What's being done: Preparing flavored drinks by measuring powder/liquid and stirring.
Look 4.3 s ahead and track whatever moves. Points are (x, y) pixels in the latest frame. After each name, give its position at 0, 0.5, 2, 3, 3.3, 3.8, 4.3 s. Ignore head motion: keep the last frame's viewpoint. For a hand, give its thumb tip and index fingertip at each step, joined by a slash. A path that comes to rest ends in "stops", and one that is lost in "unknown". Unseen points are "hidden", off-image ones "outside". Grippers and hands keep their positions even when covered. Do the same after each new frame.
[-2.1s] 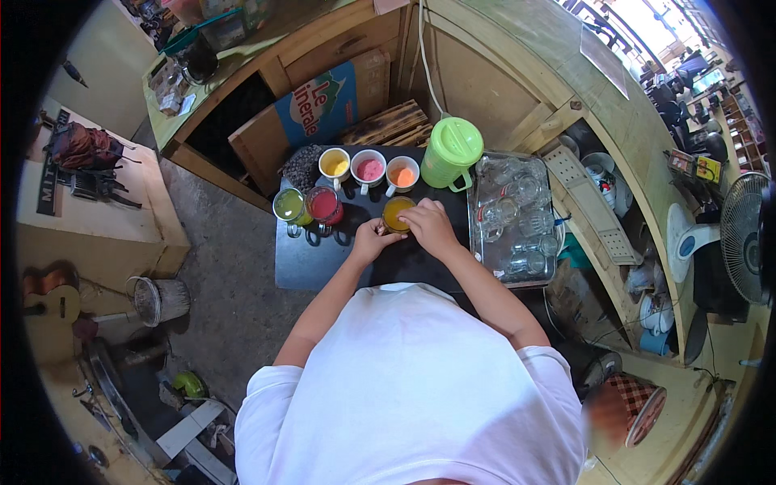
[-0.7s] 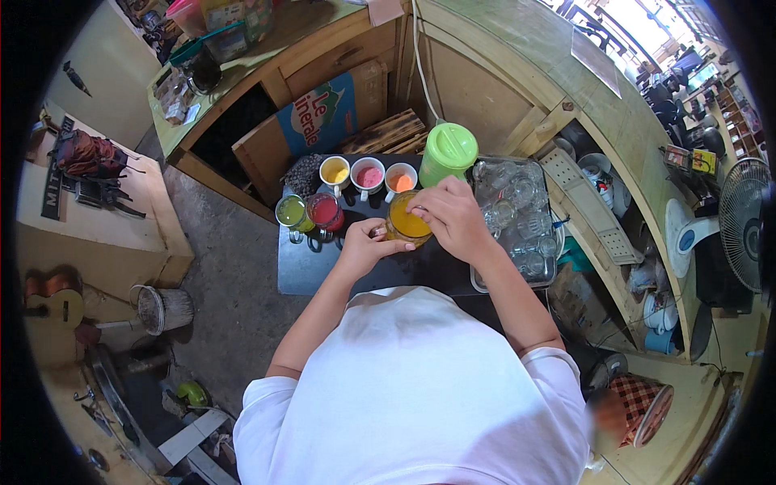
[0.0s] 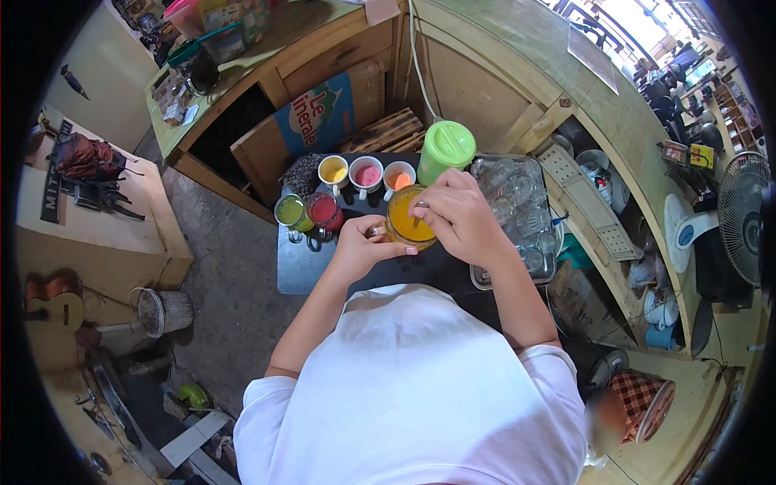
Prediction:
metal spoon: (420, 209) (419, 209) (426, 219) (430, 223) (430, 218) (434, 219) (438, 228)
right hand: (423, 215)/(421, 210) (422, 215)/(422, 210) (425, 230)/(426, 221) (423, 231)/(424, 222) (428, 227)/(428, 217) (429, 226)/(429, 218) (433, 230)/(433, 224)

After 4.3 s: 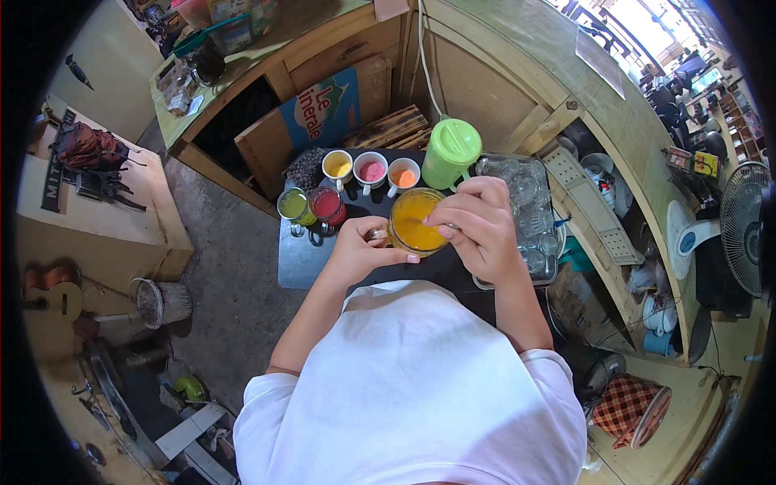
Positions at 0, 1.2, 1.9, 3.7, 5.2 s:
glass mug of yellow-orange drink: (420, 222) (425, 224) (431, 219) (447, 210) (446, 217)
metal spoon: (444, 224) (444, 215) (458, 196) (471, 191) (467, 198)
left hand: (413, 259)/(402, 241) (417, 263)/(403, 247) (423, 258)/(408, 242) (441, 248)/(430, 228) (441, 254)/(429, 235)
right hand: (439, 227)/(439, 221) (443, 221)/(442, 215) (456, 203)/(455, 197) (472, 197)/(472, 193) (466, 204)/(466, 198)

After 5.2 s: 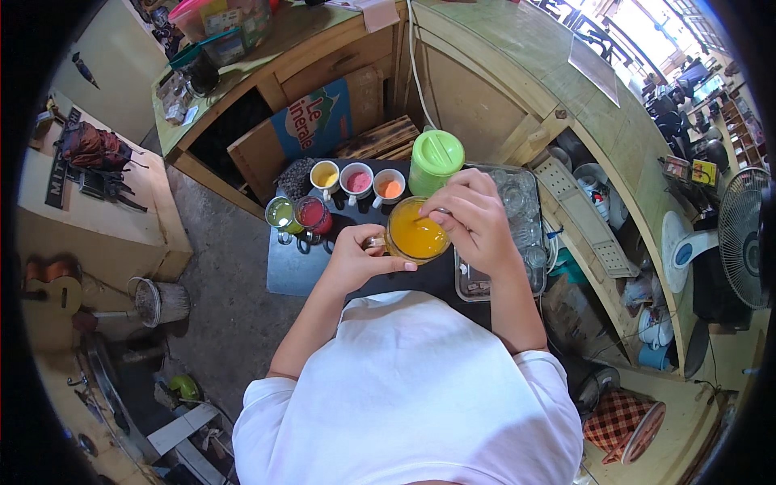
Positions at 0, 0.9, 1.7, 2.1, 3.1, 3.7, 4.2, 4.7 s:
glass mug of yellow-orange drink: (418, 230) (415, 231) (413, 228) (412, 228) (411, 226) (409, 220) stops
metal spoon: (433, 212) (427, 209) (424, 210) (425, 209) (425, 218) (422, 211) (418, 209) (426, 206)
left hand: (412, 267)/(402, 247) (406, 267)/(397, 247) (406, 265)/(396, 245) (407, 264)/(397, 244) (407, 264)/(397, 245) (404, 255)/(395, 235) stops

